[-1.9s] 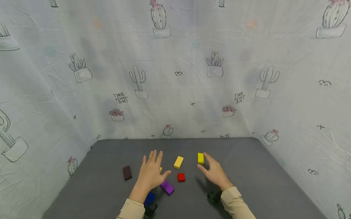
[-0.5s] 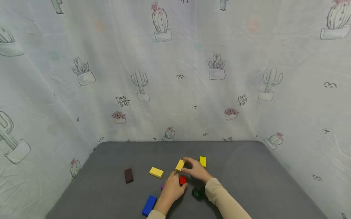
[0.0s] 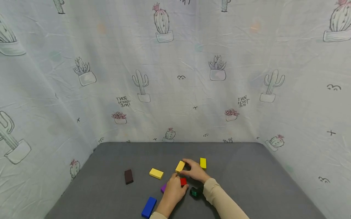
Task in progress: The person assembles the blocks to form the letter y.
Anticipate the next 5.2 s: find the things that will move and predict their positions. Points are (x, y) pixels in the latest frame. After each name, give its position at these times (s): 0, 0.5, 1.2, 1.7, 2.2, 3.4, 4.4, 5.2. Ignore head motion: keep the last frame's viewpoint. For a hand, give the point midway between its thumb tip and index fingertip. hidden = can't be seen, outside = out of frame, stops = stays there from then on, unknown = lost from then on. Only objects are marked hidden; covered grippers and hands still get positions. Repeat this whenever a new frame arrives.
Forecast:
small red cube block: (184, 181) (184, 182) (181, 179) (179, 177) (181, 176) (182, 179) (193, 180) (194, 179)
pale yellow rectangular block: (180, 166) (180, 166) (182, 165) (182, 165) (183, 167) (197, 175) (204, 173) (203, 172)
left hand: (183, 185) (183, 185) (180, 181) (179, 178) (180, 178) (182, 180) (192, 181) (194, 181)
right hand: (180, 167) (179, 167) (180, 166) (181, 166) (182, 168) (196, 175) (203, 173) (201, 173)

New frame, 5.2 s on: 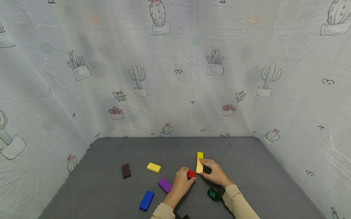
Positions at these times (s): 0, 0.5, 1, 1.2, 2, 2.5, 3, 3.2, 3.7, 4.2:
small red cube block: (191, 174) (191, 174) (193, 174) (194, 174) (195, 175) stops
left hand: (191, 176) (192, 176) (193, 175) (193, 176) (195, 176) (195, 176) (196, 177) stops

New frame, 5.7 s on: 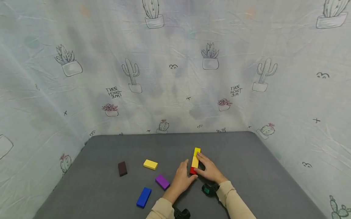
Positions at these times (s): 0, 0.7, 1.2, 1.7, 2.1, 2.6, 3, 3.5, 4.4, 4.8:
purple rectangular block: (163, 182) (163, 182) (163, 182) (163, 182) (163, 182) (163, 182) (162, 182) (161, 180) (163, 175) (166, 174)
left hand: (191, 169) (169, 173) (162, 180) (161, 184) (160, 186) (160, 185) (160, 185) (159, 182) (160, 176) (163, 175)

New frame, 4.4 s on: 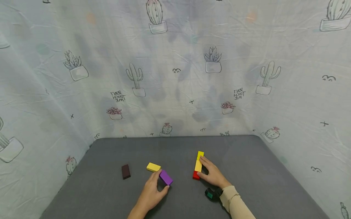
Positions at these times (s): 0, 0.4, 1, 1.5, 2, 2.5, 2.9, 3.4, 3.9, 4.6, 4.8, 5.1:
purple rectangular block: (166, 178) (168, 177) (172, 173) (178, 171) (181, 170) (183, 170) (183, 169) (184, 169) (187, 168) stops
left hand: (163, 179) (166, 178) (169, 175) (176, 172) (178, 171) (180, 171) (180, 170) (181, 170) (184, 170) stops

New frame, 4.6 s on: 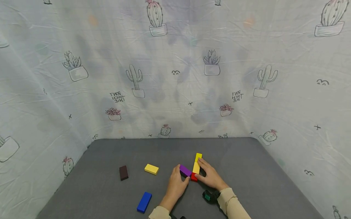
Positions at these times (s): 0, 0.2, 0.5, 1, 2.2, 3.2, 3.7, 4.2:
left hand: (183, 173) (183, 173) (183, 174) (183, 175) (179, 172) (163, 164) (155, 164) (149, 165)

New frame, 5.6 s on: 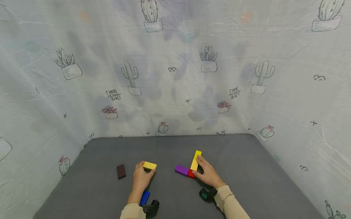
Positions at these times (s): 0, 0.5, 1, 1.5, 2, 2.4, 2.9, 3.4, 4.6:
pale yellow rectangular block: (150, 165) (150, 164) (151, 161) (155, 159) (161, 159) (166, 159) (169, 161) (170, 163) (170, 165)
left hand: (147, 167) (147, 165) (148, 162) (152, 161) (158, 160) (163, 161) (167, 162) (167, 164) (168, 165)

